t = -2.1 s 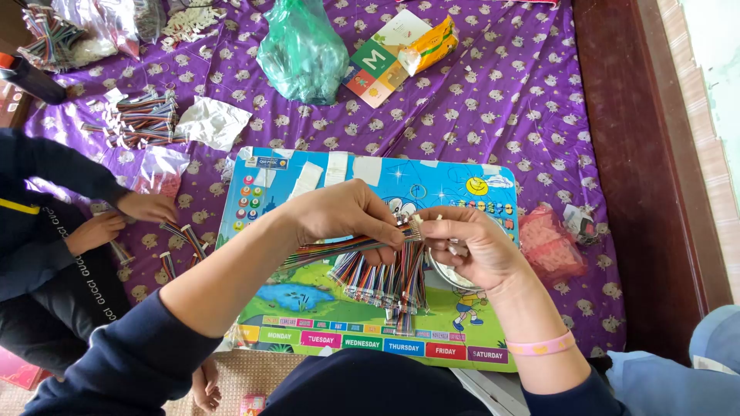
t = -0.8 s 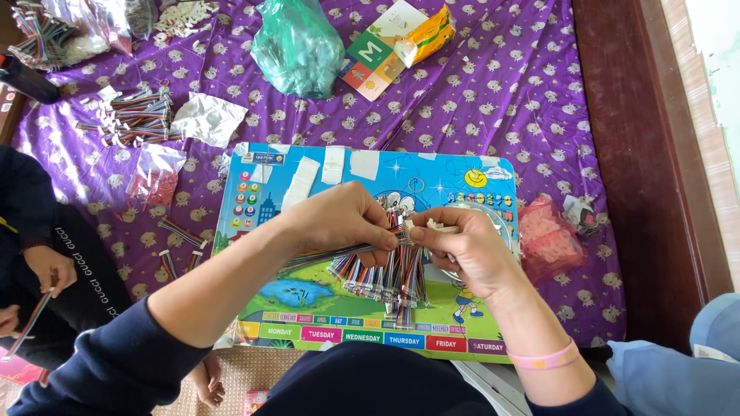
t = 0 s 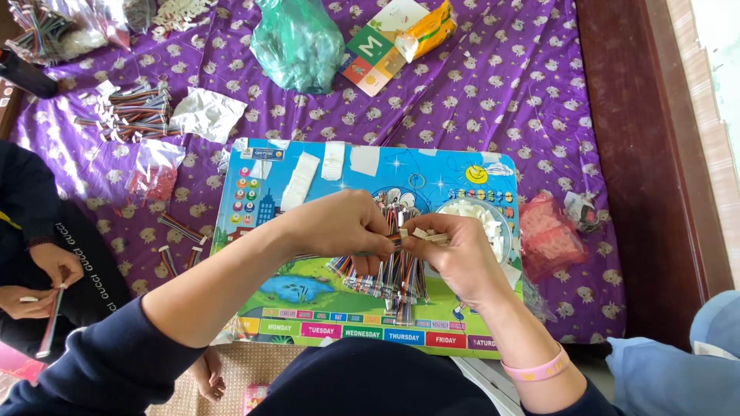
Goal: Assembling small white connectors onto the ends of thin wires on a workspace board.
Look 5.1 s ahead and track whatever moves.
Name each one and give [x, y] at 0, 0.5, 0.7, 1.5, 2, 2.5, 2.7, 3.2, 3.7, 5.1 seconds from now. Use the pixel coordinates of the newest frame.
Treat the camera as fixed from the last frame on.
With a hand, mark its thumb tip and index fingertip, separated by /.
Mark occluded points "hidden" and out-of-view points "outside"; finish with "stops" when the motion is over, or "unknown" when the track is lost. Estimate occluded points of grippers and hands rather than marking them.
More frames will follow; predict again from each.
multicolored wire ribbon: [324, 253] [326, 255] [329, 258] [282, 276] stops
multicolored wire ribbon: hidden hidden hidden hidden [392, 203] [399, 154] [405, 158] [383, 166] [388, 253] [379, 263]
handful of small white connectors: [432, 236] [431, 232] [432, 235] [453, 221] [424, 259] [445, 243] hidden hidden hidden hidden
left hand: [391, 248]/[393, 262] [397, 241]/[394, 259] [388, 239]/[391, 259] [356, 254]/[349, 254] [388, 207]/[390, 214] [420, 203]/[415, 218] [427, 199]/[434, 211] [380, 132]/[396, 142] [438, 216]/[436, 222] [421, 224]/[420, 229]
right hand: [404, 239]/[402, 231] [405, 235]/[403, 228] [403, 240]/[402, 233] [450, 171]/[433, 183] [399, 230]/[393, 245] [420, 211]/[411, 217] [417, 214]/[419, 228] [412, 224]/[416, 244] [433, 179]/[434, 199] [426, 196]/[424, 210]

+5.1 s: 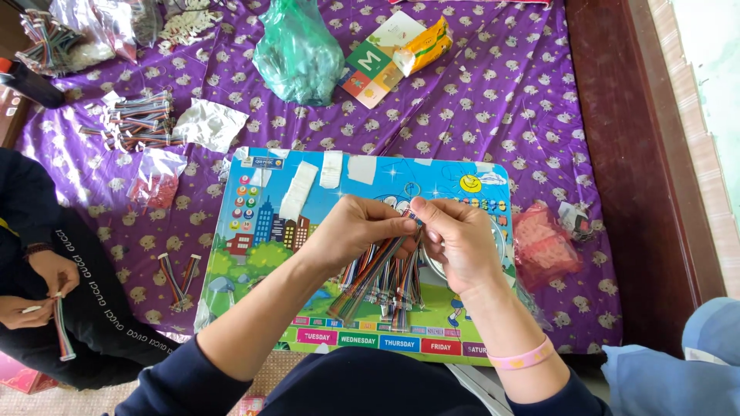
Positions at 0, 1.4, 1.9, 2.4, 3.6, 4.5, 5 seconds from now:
multicolored wire ribbon: [372, 266] [329, 250] [330, 253] [328, 251] [329, 261] [343, 243] [349, 246]
left hand: [413, 227]/[412, 233] [395, 248]/[395, 251] [396, 251]/[396, 257] [393, 251]/[393, 255] [397, 250]/[398, 260] [398, 235]/[395, 256] [388, 230]/[391, 248]
right hand: [418, 201]/[416, 215] [425, 235]/[414, 227] [426, 242]/[416, 232] [424, 241]/[415, 229] [408, 248]/[405, 237] [412, 233]/[409, 225] [402, 235]/[400, 226]

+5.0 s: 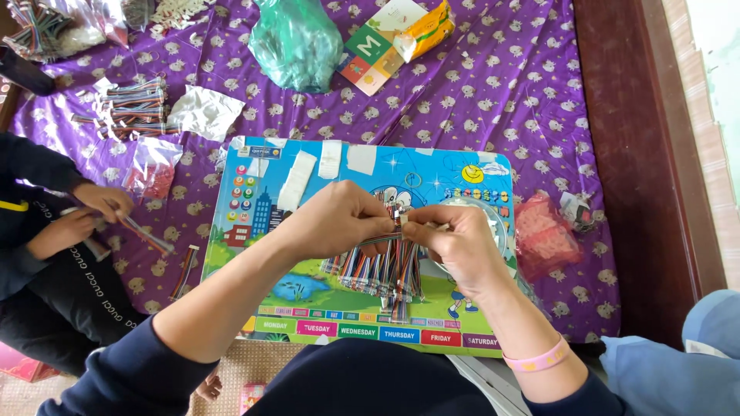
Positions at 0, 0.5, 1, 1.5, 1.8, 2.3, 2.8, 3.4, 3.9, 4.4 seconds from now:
multicolored wire ribbon: [347, 240] [292, 237] [293, 241] [295, 248] [298, 256] [298, 256] hidden hidden hidden hidden
multicolored wire ribbon: hidden hidden [370, 204] [390, 166] [405, 160] [396, 171] [389, 255] [369, 254] [367, 255] [363, 261]
handful of small white connectors: hidden [452, 238] [443, 251] [433, 265] hidden hidden hidden hidden hidden hidden
left hand: [387, 222]/[391, 240] [330, 241]/[328, 239] [369, 221]/[363, 229] [400, 209]/[388, 221] [422, 203]/[424, 225] [402, 139]/[414, 150] [438, 208]/[436, 218] [425, 214]/[419, 222] [422, 222]/[416, 227] [421, 227]/[413, 231]
right hand: [402, 228]/[400, 218] [447, 190]/[425, 205] [376, 251]/[366, 256] [404, 235]/[396, 243] [412, 225]/[411, 235] [408, 233]/[412, 252] [430, 179]/[424, 187] [429, 179]/[437, 227] [437, 185]/[450, 241] [429, 189]/[438, 246]

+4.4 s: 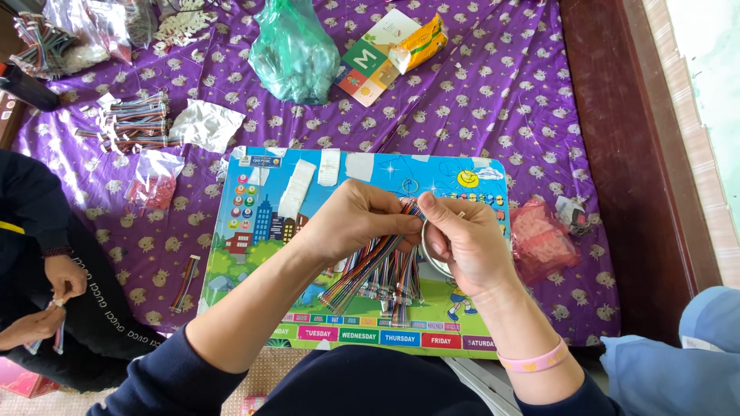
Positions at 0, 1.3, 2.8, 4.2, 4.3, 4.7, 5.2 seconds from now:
multicolored wire ribbon: [364, 261] [351, 254] [322, 257] [325, 260] [325, 261] [328, 263] [332, 264]
handful of small white connectors: hidden [435, 244] [453, 257] hidden hidden hidden hidden
left hand: [419, 227]/[412, 231] [403, 225]/[407, 231] [386, 254]/[387, 255] [387, 254]/[387, 257] [387, 253]/[389, 255] [389, 251]/[389, 254] [390, 249]/[392, 265]
right hand: [427, 190]/[436, 245] [417, 207]/[401, 204] [417, 245]/[407, 231] [409, 243]/[404, 235] stops

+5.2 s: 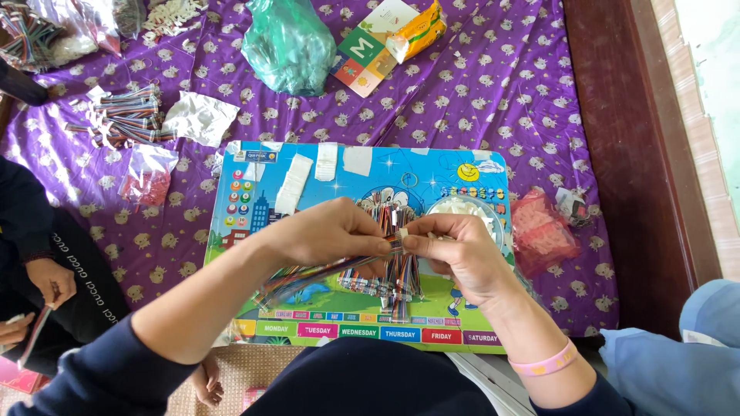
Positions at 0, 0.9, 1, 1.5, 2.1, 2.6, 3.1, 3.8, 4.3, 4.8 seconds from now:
multicolored wire ribbon: [330, 266] [345, 253] [340, 257] [340, 256] [341, 240] [327, 234] [291, 237] [266, 262] stops
multicolored wire ribbon: hidden hidden hidden hidden hidden hidden hidden [389, 193] [372, 181] [385, 190]
left hand: [389, 249]/[391, 265] [386, 217]/[394, 226] [390, 220]/[395, 231] [386, 218]/[386, 229] [396, 226]/[398, 237] [396, 235]/[382, 246] [327, 253]/[318, 248] [380, 217]/[386, 234] [401, 215]/[401, 235] [404, 183]/[410, 196]
right hand: [402, 241]/[401, 233] [412, 235]/[409, 228] [414, 233]/[410, 227] [413, 236]/[409, 229] [406, 234]/[406, 227] [404, 229]/[404, 222] [457, 190]/[441, 203] [389, 252]/[383, 256] [385, 253]/[387, 250] [397, 261]/[396, 262]

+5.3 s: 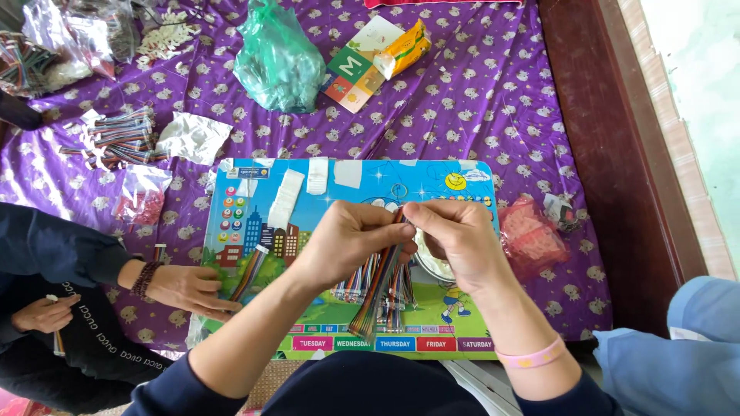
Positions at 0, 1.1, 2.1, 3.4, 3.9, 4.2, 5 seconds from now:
multicolored wire ribbon: [377, 277] [371, 280] [334, 268] [311, 268] [309, 274] [311, 277] [312, 280]
left hand: [414, 229]/[413, 237] [405, 233]/[406, 242] [383, 246]/[387, 251] [372, 269]/[373, 274] [371, 272]/[376, 273] [371, 272]/[378, 274] [371, 278]/[376, 279]
right hand: [409, 206]/[403, 226] [406, 203]/[404, 227] [396, 234]/[385, 225] [397, 259]/[389, 242] [398, 264]/[390, 250] stops

